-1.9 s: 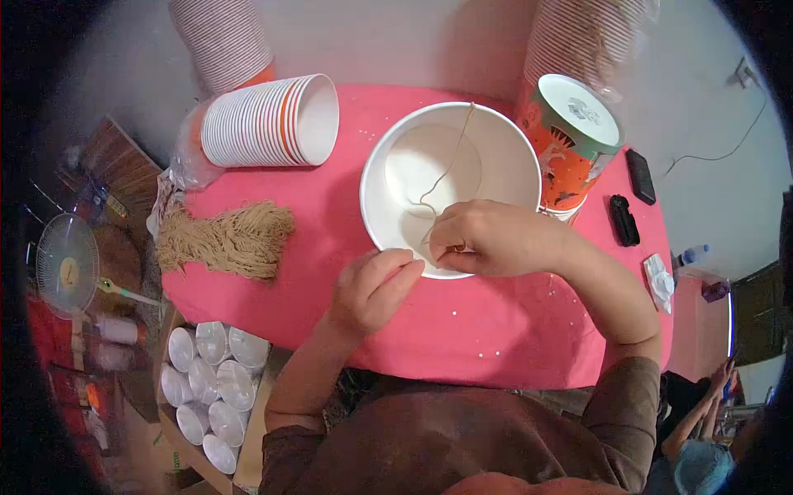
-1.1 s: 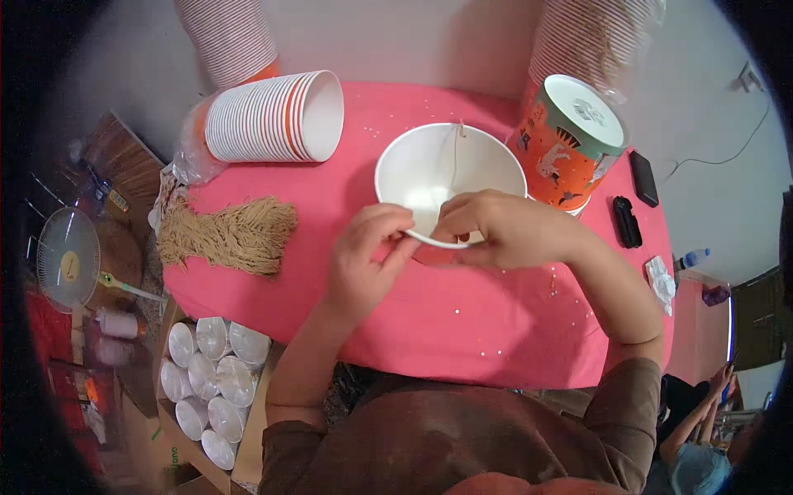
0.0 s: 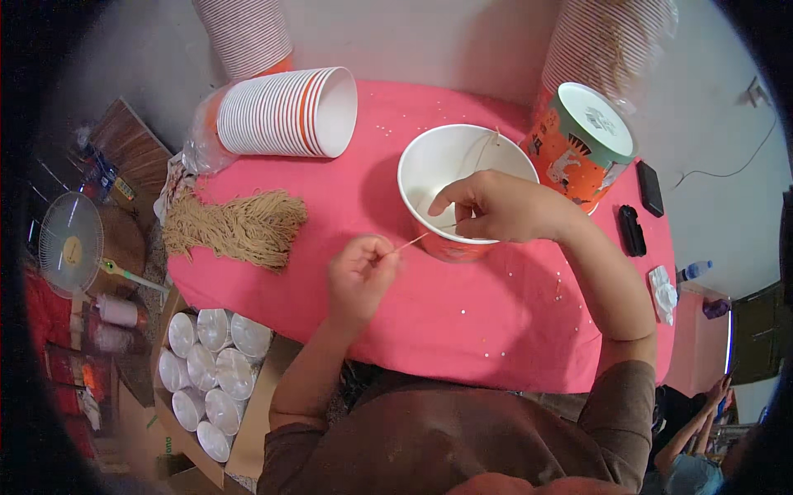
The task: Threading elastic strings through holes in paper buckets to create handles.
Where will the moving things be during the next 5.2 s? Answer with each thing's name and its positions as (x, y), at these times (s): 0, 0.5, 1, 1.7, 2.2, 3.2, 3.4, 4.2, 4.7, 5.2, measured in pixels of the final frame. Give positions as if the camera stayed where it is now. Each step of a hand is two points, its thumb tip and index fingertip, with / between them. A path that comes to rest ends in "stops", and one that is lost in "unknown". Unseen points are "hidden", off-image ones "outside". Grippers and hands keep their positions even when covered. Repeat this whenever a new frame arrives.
tan elastic string: (415, 240) (409, 249) (427, 234) (423, 248) (421, 248) (428, 253) (423, 248) (426, 232) (415, 252) (402, 243)
left hand: (393, 259)/(387, 253) (364, 250)/(358, 254) (412, 251)/(404, 247) (426, 252)/(415, 243) (425, 254)/(415, 251) (423, 260)/(416, 256) (411, 275)/(408, 270) (421, 244)/(419, 241) (390, 303)/(389, 310) (352, 289)/(351, 294)
right hand: (463, 229)/(439, 215) (454, 223)/(451, 222) (446, 234)/(436, 228) (439, 237)/(439, 235) (440, 245)/(441, 241) (451, 255)/(441, 229) (458, 249)/(448, 231) (454, 236)/(445, 223) (451, 228)/(444, 216) (454, 222)/(450, 212)

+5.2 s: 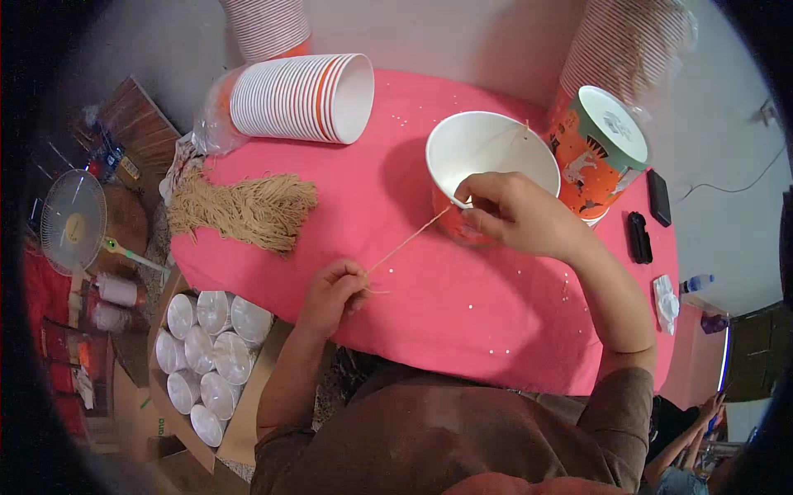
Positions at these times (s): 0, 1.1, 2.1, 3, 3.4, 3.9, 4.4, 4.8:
orange Halloween paper bucket: (491, 176) (485, 174) (485, 174) (477, 175) (470, 177) (455, 185) stops
tan elastic string: (415, 234) (426, 211) (485, 177) (425, 190) (412, 188) (449, 187) (434, 195) (441, 192)
left hand: (361, 277)/(360, 281) (324, 274)/(325, 279) (397, 239)/(394, 235) (340, 234)/(342, 235) (308, 224)/(312, 223) (372, 171)/(408, 162) (400, 187)/(422, 155) (401, 201)/(408, 183)
right hand: (472, 215)/(468, 205) (503, 173)/(502, 168) (515, 163)/(515, 164) (533, 156)/(531, 151) (525, 161)/(524, 155) (502, 187)/(485, 164) (449, 199)/(445, 185) (473, 168)/(472, 190)

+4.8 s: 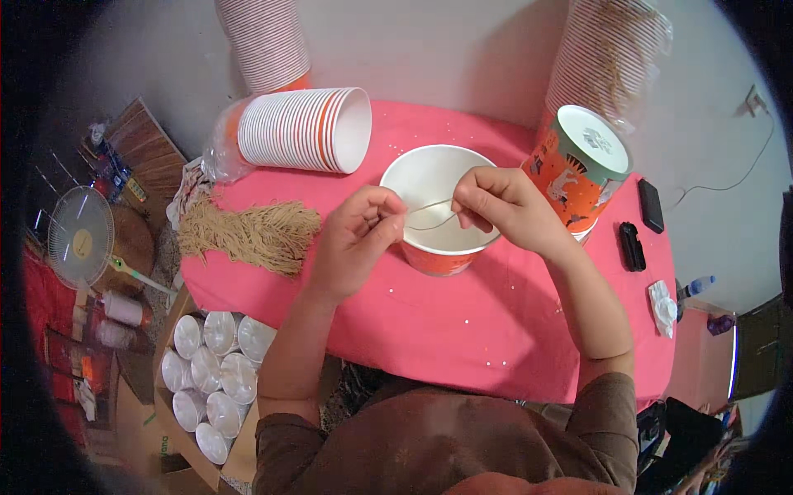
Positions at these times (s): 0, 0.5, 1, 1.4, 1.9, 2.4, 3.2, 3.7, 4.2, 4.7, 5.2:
orange Halloween paper bucket: (441, 208) (441, 208) (441, 208) (441, 208) (424, 209) (437, 219) (440, 217) stops
tan elastic string: (430, 215) (418, 224) (406, 218) (391, 227) (396, 215) (412, 223) (422, 221) (409, 229) (406, 229) (412, 232) (419, 233)
left hand: (396, 225)/(401, 208) (405, 225)/(411, 217) (393, 220)/(390, 213) (364, 220)/(367, 213) (362, 231)/(365, 226) (399, 216)/(408, 226) (401, 210)/(409, 216) (398, 224)/(407, 224) (383, 219)/(391, 225) (399, 235)/(407, 246) (410, 253)/(407, 226)
right hand: (457, 192)/(458, 212) (424, 243)/(417, 238) (423, 229)/(422, 224) (416, 233)/(405, 225) (426, 205)/(430, 213) (427, 207)/(433, 203) (443, 225)/(444, 215) (419, 217)/(425, 211) (447, 248)/(441, 240) (425, 229)/(419, 217) (431, 231)/(433, 227)

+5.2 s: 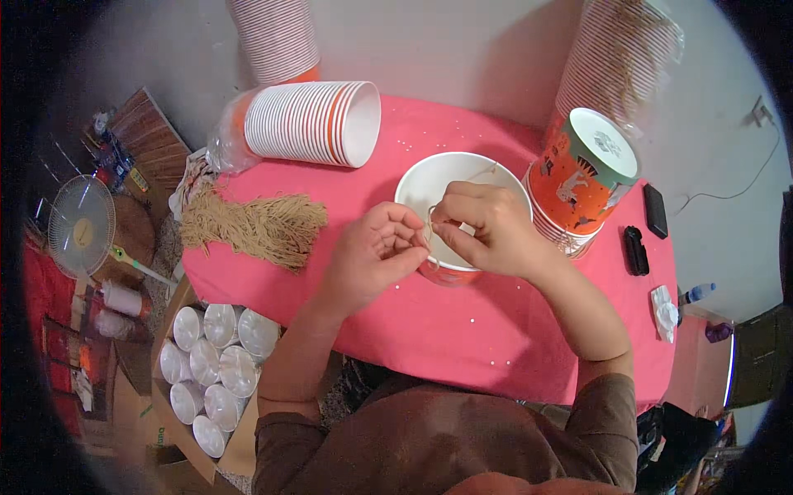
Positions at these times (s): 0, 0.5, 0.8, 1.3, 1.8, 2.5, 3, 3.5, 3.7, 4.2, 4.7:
tan elastic string: (430, 230) (429, 239) (430, 239) (428, 246) (417, 239) (419, 226) (422, 226) (426, 232) (429, 232) (430, 242) (418, 236)
left hand: (420, 250)/(418, 223) (415, 239)/(418, 228) (417, 242)/(415, 242) (422, 253)/(420, 250) (402, 237)/(409, 238) (404, 228)/(415, 236) (407, 231)/(420, 229) (416, 238)/(424, 233) (409, 239)/(420, 234) (416, 242)/(423, 239) (404, 235)/(413, 235)
right hand: (443, 228)/(444, 224) (436, 246)/(439, 242) (434, 250)/(436, 247) (436, 251)/(434, 247) (435, 245)/(428, 239) (435, 239)/(425, 229) (439, 241)/(431, 228) (437, 236)/(435, 229) (439, 232)/(441, 229) (438, 241)/(440, 236) (434, 248)/(436, 235)

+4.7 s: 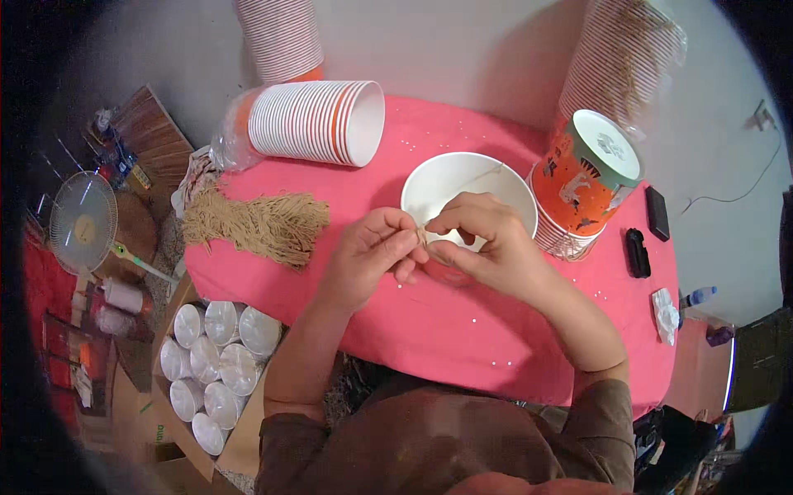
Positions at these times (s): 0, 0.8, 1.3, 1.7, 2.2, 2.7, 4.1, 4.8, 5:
orange Halloween paper bucket: (467, 218) (467, 218) (466, 225) (469, 226) (471, 226) (477, 229) (633, 129) (590, 170) (589, 171)
tan elastic string: (423, 235) (419, 229) (432, 229) (441, 227) (474, 206) (485, 205) hidden hidden hidden
left hand: (409, 234)/(417, 234) (393, 223)/(401, 226) (396, 225)/(411, 226) (417, 240)/(417, 237) (413, 259)/(415, 250) (420, 260)/(416, 259) (406, 229)/(408, 218) (408, 238)/(413, 232) (409, 239)/(413, 233)
right hand: (438, 247)/(440, 234) (449, 265)/(448, 257) (458, 255)/(454, 234) (469, 231)/(462, 220) (540, 168)/(537, 153) (550, 169)/(550, 154) (717, 114)/(706, 101) (640, 147)/(637, 160) (636, 147)/(633, 162)

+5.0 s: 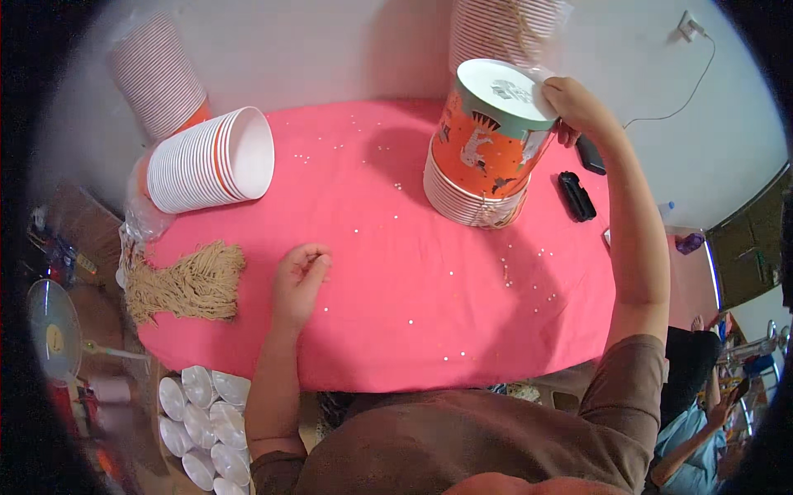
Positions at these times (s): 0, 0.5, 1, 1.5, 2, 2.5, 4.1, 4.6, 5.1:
orange Trick or Treat paper bucket: (252, 152) (252, 152) (262, 148) (267, 155) (334, 178) (351, 219) (359, 220) (356, 223) (363, 218)
left hand: (323, 258)/(326, 250) (245, 187)/(232, 181) (249, 185)/(242, 187) (257, 201)/(237, 140) (255, 178)/(235, 130) (355, 289)/(305, 217) (225, 284)/(221, 279) (314, 300)/(312, 296) (332, 286)/(327, 289)
right hand: (545, 89)/(546, 105) (452, 156)/(435, 131) (254, 180)/(255, 184) (261, 178)/(269, 187) (380, 182)/(375, 180) (384, 276)/(362, 264) (383, 289)/(364, 267) (369, 270)/(361, 259) (365, 259)/(357, 252)

